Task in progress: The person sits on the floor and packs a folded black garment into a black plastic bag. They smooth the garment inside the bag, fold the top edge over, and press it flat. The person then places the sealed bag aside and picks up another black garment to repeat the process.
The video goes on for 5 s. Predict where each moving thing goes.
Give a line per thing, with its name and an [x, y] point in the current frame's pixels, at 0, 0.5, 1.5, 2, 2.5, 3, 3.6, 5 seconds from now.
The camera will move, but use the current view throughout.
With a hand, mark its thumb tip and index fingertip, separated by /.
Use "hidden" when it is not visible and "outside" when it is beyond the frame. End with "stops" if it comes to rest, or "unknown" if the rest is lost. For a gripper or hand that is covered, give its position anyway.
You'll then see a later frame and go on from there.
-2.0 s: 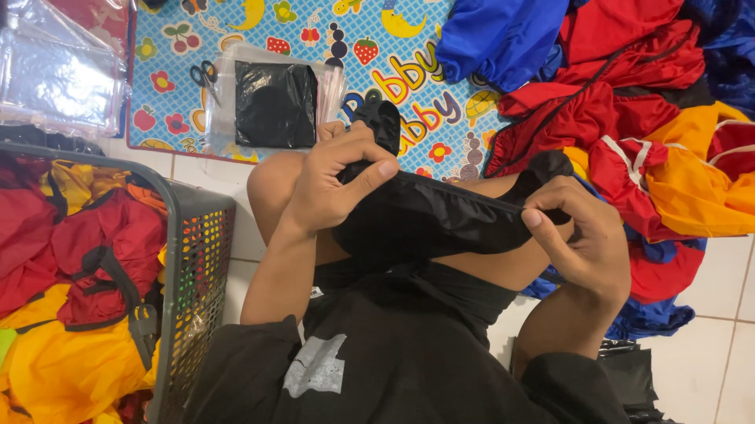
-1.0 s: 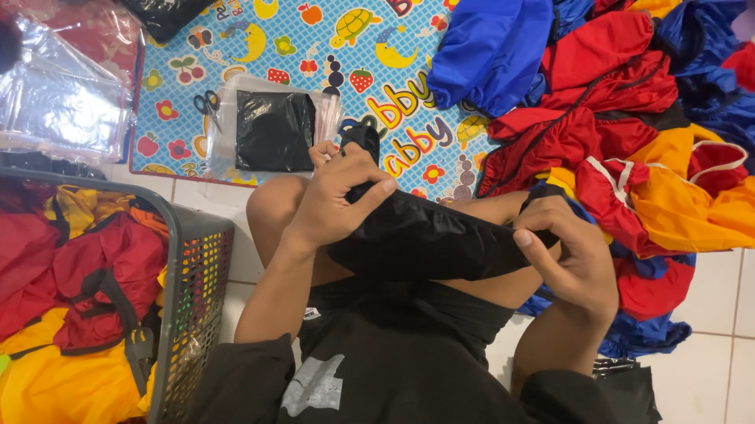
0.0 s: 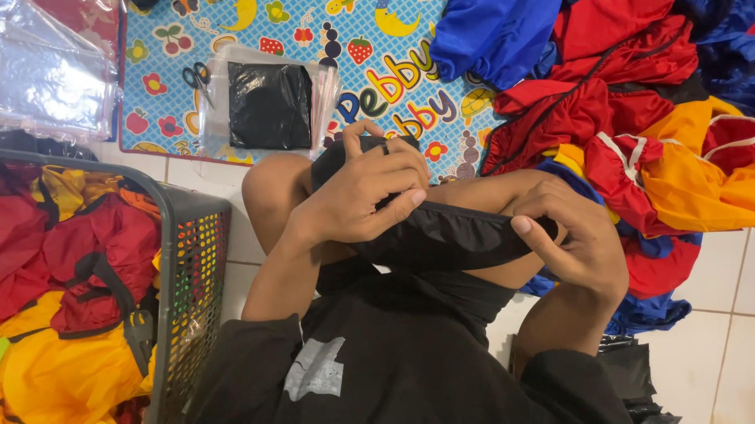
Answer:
black fabric garment: [442, 231] [434, 234] [442, 242] [443, 235] [436, 243] [440, 251] [443, 238] [448, 231]
left hand: [423, 189]/[420, 200] [408, 197]/[395, 214] [458, 208]/[435, 210] [439, 197]/[415, 205] [434, 212]/[413, 222] [458, 217]/[445, 222] [443, 206]/[432, 214] [457, 205]/[453, 201]
right hand: [517, 217]/[517, 227] [525, 219]/[524, 232] [501, 227]/[494, 235] [513, 219]/[506, 231] [495, 235]/[491, 245] [485, 222]/[479, 236] [513, 222]/[503, 231] [489, 214]/[484, 223]

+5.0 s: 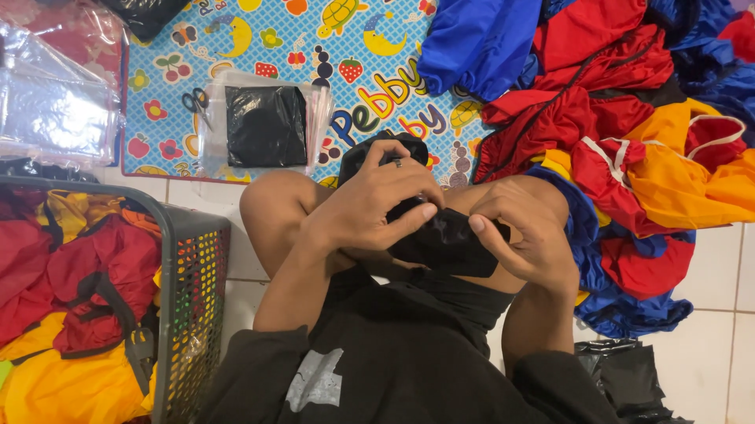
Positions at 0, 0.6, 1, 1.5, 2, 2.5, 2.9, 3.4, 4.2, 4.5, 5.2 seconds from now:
black fabric garment: [434, 236] [433, 224] [424, 213] [401, 191] [420, 212] [415, 200] [414, 200] [414, 199] [414, 203] stops
left hand: [440, 210]/[437, 207] [427, 210]/[419, 219] [405, 204]/[395, 218] [432, 217]/[425, 225] [412, 217]/[402, 222] [422, 213]/[413, 220] [419, 214]/[413, 220] [411, 217]/[398, 225] [402, 217]/[395, 222] [390, 213]/[385, 221] [389, 214]/[381, 225]
right hand: [473, 218]/[469, 227] [492, 220]/[483, 234] [481, 215]/[474, 230] [436, 222]/[438, 234] [465, 221]/[463, 233] [447, 219]/[448, 227] [455, 217]/[454, 228] [472, 218]/[471, 230] [471, 219]/[471, 236] [486, 214]/[486, 230] [479, 215]/[482, 234]

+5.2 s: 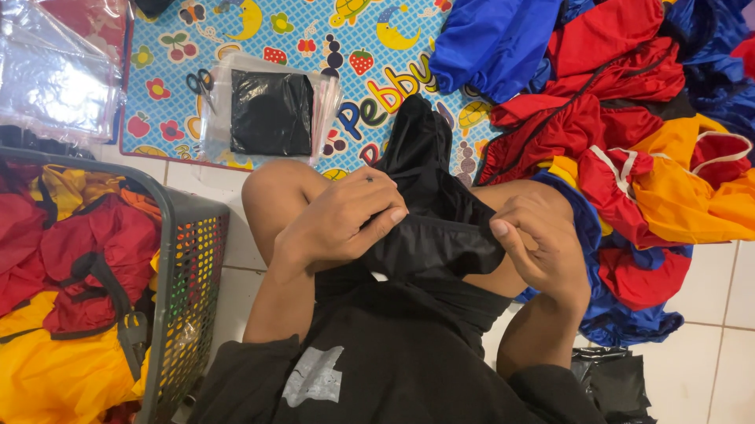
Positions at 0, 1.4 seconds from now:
black fabric garment: [427, 205] [400, 204]
left hand: [404, 211]/[394, 222] [353, 185]/[361, 196]
right hand: [493, 217]/[494, 237] [429, 246]/[432, 238]

